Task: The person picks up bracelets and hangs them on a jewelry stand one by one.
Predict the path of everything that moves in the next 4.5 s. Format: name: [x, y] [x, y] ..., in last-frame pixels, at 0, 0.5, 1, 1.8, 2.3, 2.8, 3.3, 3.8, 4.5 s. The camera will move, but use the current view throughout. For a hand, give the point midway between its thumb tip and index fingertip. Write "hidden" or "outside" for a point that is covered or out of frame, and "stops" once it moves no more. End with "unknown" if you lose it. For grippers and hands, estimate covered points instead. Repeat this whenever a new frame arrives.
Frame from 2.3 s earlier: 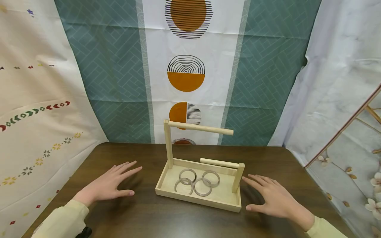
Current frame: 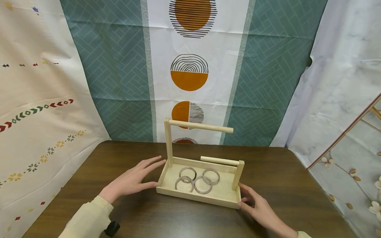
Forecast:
right hand: [236, 193] [234, 189] [232, 185] [231, 184] [231, 186] stops

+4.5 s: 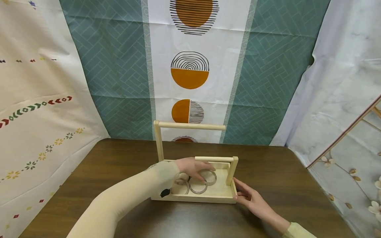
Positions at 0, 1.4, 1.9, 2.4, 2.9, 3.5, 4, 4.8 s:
translucent pinkish bracelet: [208, 177] [206, 174] [200, 171] [194, 167] [189, 164] [185, 155] [184, 154] [191, 154]
left hand: [209, 177] [207, 178] [201, 175] [195, 172] [191, 166] [186, 158] [185, 155] [192, 156]

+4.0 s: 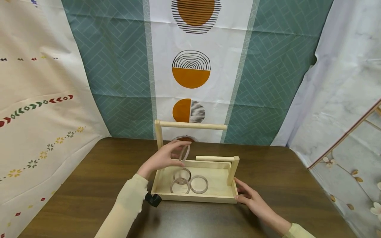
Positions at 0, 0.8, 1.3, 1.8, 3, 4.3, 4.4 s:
translucent pinkish bracelet: [185, 153] [192, 154] [197, 156] [201, 157] [212, 159] [220, 163] [221, 164]
left hand: [186, 155] [193, 155] [198, 158] [201, 158] [212, 162] [220, 165] [221, 166]

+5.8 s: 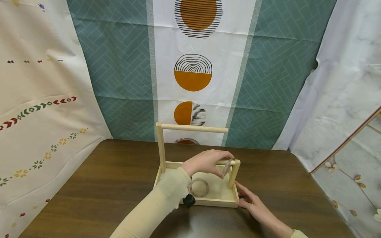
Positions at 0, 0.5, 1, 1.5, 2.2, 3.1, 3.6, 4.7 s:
left hand: [227, 169] [228, 168] [228, 168] [228, 167] [227, 166] [214, 164] [209, 165] [203, 168]

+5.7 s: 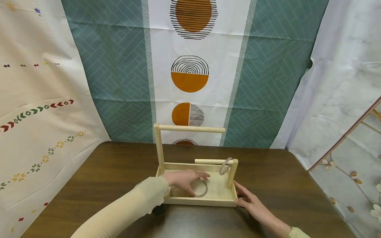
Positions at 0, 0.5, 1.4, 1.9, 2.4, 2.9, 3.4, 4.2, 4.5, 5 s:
translucent pinkish bracelet: [198, 188] [198, 188] [195, 190] [194, 190] [193, 190] [195, 188] [192, 178] [188, 163] [187, 160] [187, 158]
left hand: [201, 188] [200, 189] [196, 192] [195, 194] [193, 194] [195, 190] [193, 180] [188, 165] [187, 163] [187, 160]

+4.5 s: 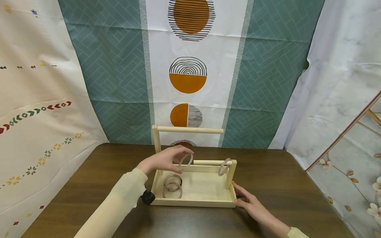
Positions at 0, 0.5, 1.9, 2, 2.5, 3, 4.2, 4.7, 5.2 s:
translucent pinkish bracelet: [186, 161] [186, 159] [197, 161] [197, 161] [202, 163] [206, 164] [211, 167] stops
left hand: [186, 164] [186, 161] [196, 163] [197, 163] [201, 164] [205, 165] [211, 167] stops

